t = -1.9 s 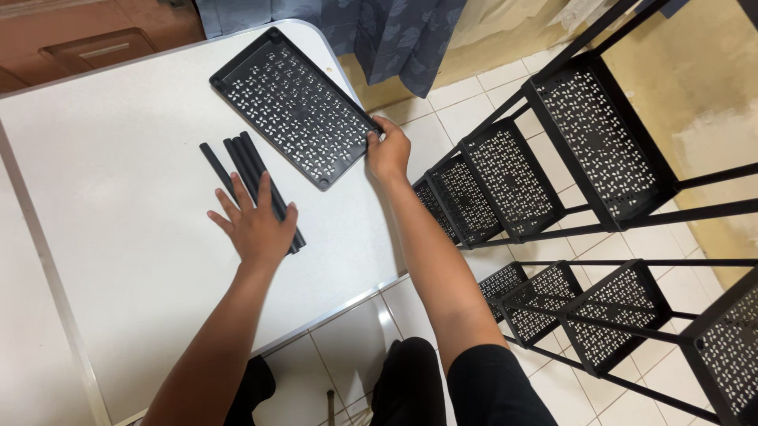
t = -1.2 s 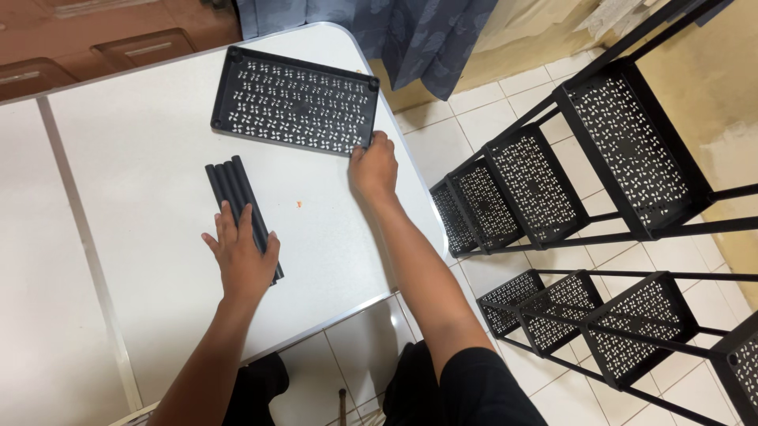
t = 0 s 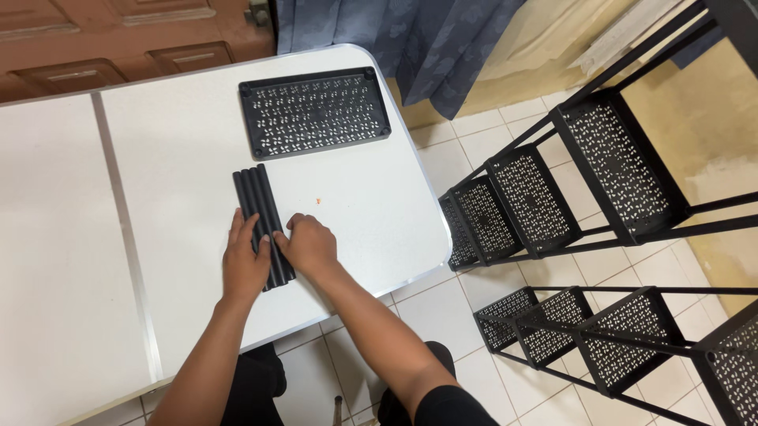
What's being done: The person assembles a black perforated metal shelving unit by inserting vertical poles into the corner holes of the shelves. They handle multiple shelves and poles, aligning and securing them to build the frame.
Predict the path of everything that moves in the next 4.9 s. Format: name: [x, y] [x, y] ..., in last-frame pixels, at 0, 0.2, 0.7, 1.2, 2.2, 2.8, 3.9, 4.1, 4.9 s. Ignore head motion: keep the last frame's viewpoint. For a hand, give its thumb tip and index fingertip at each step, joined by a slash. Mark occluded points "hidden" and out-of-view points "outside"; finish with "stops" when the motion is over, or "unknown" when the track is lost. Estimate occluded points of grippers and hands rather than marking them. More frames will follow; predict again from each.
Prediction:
short black pole: [277, 221] [269, 227] [268, 225] [316, 161] [330, 138] [326, 147] [309, 145] stops
short black pole: [270, 225] [270, 225] [270, 225] [270, 225] [270, 225] [270, 225] [288, 192] [300, 147] [315, 145]
short black pole: [251, 231] [251, 236] [256, 245] [260, 250] stops
left hand: [265, 238]/[256, 215] [259, 233]/[253, 214] [271, 232]/[254, 214] [266, 203]/[251, 182] [268, 179]/[268, 165] [264, 182]/[262, 165] [257, 210]/[234, 195] [259, 209]/[238, 193] [271, 193]/[254, 167]
right hand: [275, 234]/[292, 230] [267, 240]/[289, 236] [284, 236]/[293, 240] [349, 173]/[347, 164] [346, 149]/[339, 138] [344, 152]/[339, 140] [304, 216]/[315, 209] [324, 163]/[328, 155] [332, 151]/[328, 143]

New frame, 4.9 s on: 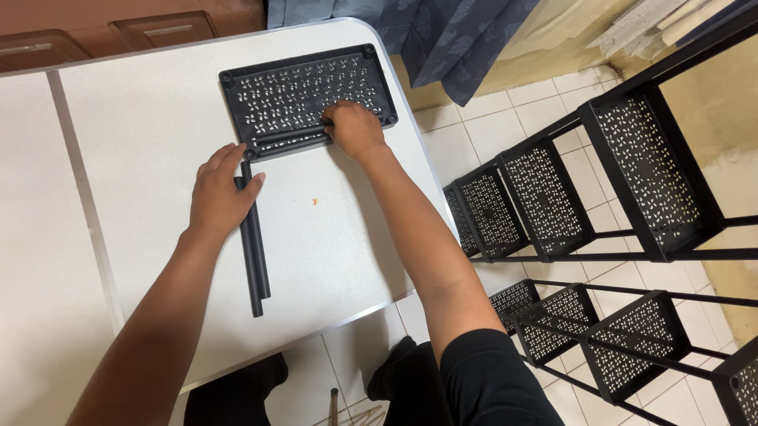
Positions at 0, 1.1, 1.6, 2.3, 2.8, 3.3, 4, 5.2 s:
short black pole: [256, 231] [269, 210] [312, 126] [316, 118] [317, 118] [316, 129] stops
short black pole: [249, 248] [234, 238] [236, 235] [236, 238] [240, 234] [257, 188] [309, 125] [310, 127]
left hand: [261, 177]/[241, 147] [238, 207]/[224, 201] [239, 206]/[225, 200] [240, 206]/[225, 202] [239, 202]/[227, 201] [237, 162]/[232, 166] [246, 148]/[241, 147] [259, 159]/[244, 138]
right hand: [329, 130]/[325, 121] [269, 216]/[284, 211] [329, 141]/[331, 131] [323, 115]/[313, 110] [301, 134]/[298, 121] [276, 209]/[274, 196] [332, 122]/[325, 112] [344, 131]/[335, 111]

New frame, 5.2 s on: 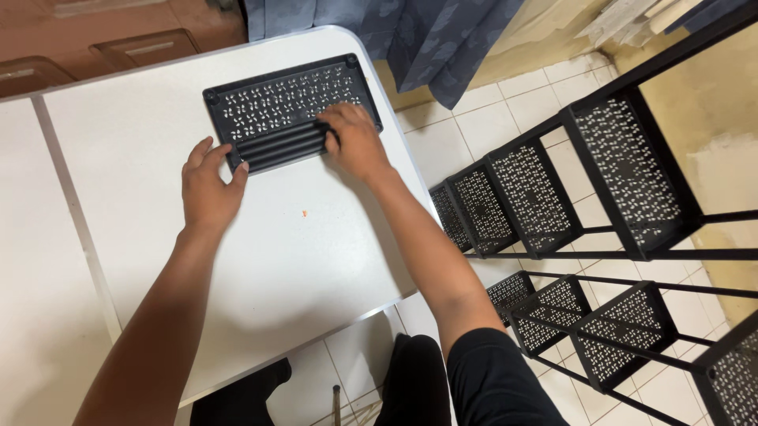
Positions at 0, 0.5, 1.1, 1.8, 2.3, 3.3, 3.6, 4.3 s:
left hand: [244, 168]/[227, 148] [253, 191]/[242, 166] [334, 264]/[317, 230] [438, 377]/[415, 335] outside/[495, 400] outside outside outside
right hand: [331, 136]/[320, 115] [348, 184]/[343, 159] [442, 255]/[444, 222] [518, 324]/[518, 281] [580, 395]/[581, 354] outside outside outside

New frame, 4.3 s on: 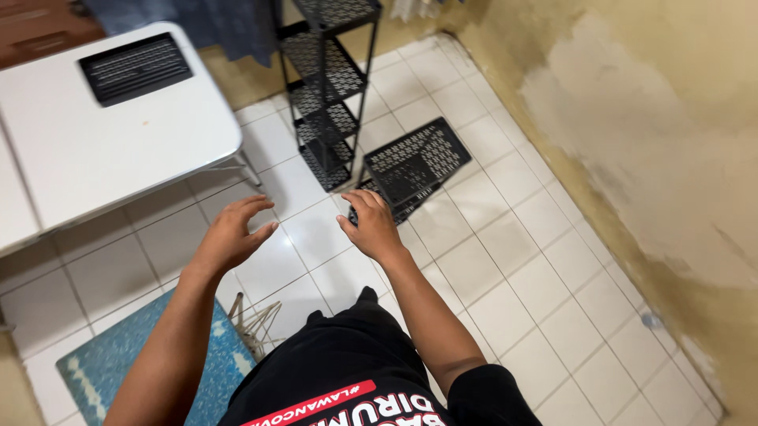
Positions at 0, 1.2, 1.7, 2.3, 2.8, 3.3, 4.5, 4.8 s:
black four-tier shelving unit: [409, 169] [402, 178] [415, 182] [407, 187] [405, 186] [402, 189] [407, 184] [396, 183]
left hand: [275, 226]/[271, 205] [343, 205]/[343, 193] [337, 206]/[337, 195] [339, 213]/[341, 201] [374, 191]/[373, 188] [377, 189]/[378, 185] [379, 173]/[403, 154] [383, 179]/[400, 164]
right hand: [339, 218]/[344, 196] [397, 199]/[424, 200] [412, 210]/[416, 207] [428, 207]/[427, 200] [448, 206]/[444, 198] [469, 195]/[439, 193] [403, 181]/[404, 198] [392, 193]/[390, 199]

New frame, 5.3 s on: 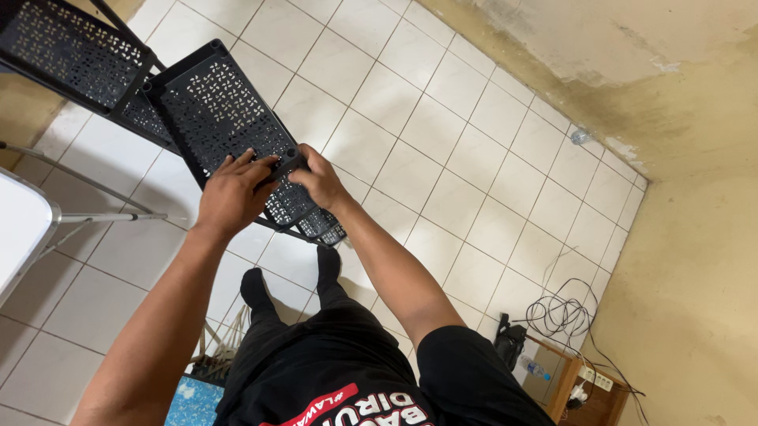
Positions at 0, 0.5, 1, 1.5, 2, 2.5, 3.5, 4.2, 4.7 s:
black four-tier shelving unit: [243, 148] [249, 162] [259, 182] [269, 166] [286, 156] [306, 157] [257, 178] [232, 197] [215, 198]
left hand: [276, 185]/[271, 173] [235, 172]/[224, 163] [193, 197]/[186, 189] [203, 198]/[200, 179] [226, 188]/[229, 179] [247, 192]/[251, 185] [270, 202]/[263, 208] [251, 197]/[249, 199] [251, 192]/[246, 206]
right hand: [291, 175]/[287, 162] [310, 165]/[308, 162] [325, 167]/[316, 159] [336, 146]/[330, 143] [280, 152]/[277, 132] [234, 190]/[248, 182] [250, 162]/[265, 170] [238, 169]/[254, 177] [224, 160]/[246, 166]

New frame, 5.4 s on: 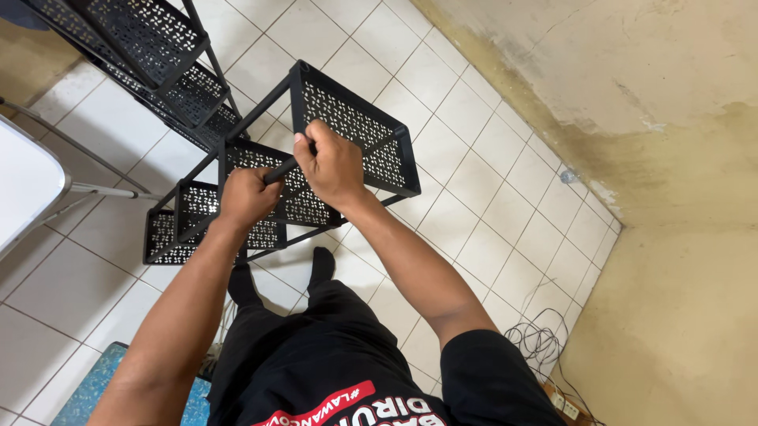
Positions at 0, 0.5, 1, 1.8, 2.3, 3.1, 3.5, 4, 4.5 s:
black four-tier shelving unit: [278, 183] [278, 167] [263, 173] [242, 182] [236, 180] [233, 172] [219, 173] [215, 183] [211, 187]
left hand: [280, 179]/[278, 187] [270, 222]/[239, 192] [266, 198]/[247, 202] [272, 200]/[239, 210] [272, 201]/[240, 217] [271, 200]/[241, 210] [270, 198]/[237, 208] [274, 200]/[239, 202] [274, 205]/[239, 207]
right hand: [296, 135]/[308, 146] [320, 111]/[332, 123] [337, 90]/[345, 102] [297, 168]/[300, 169] [290, 169]/[294, 172] [305, 165]/[308, 167] [303, 171]/[310, 162] [289, 187]/[310, 176] [291, 193]/[319, 181]

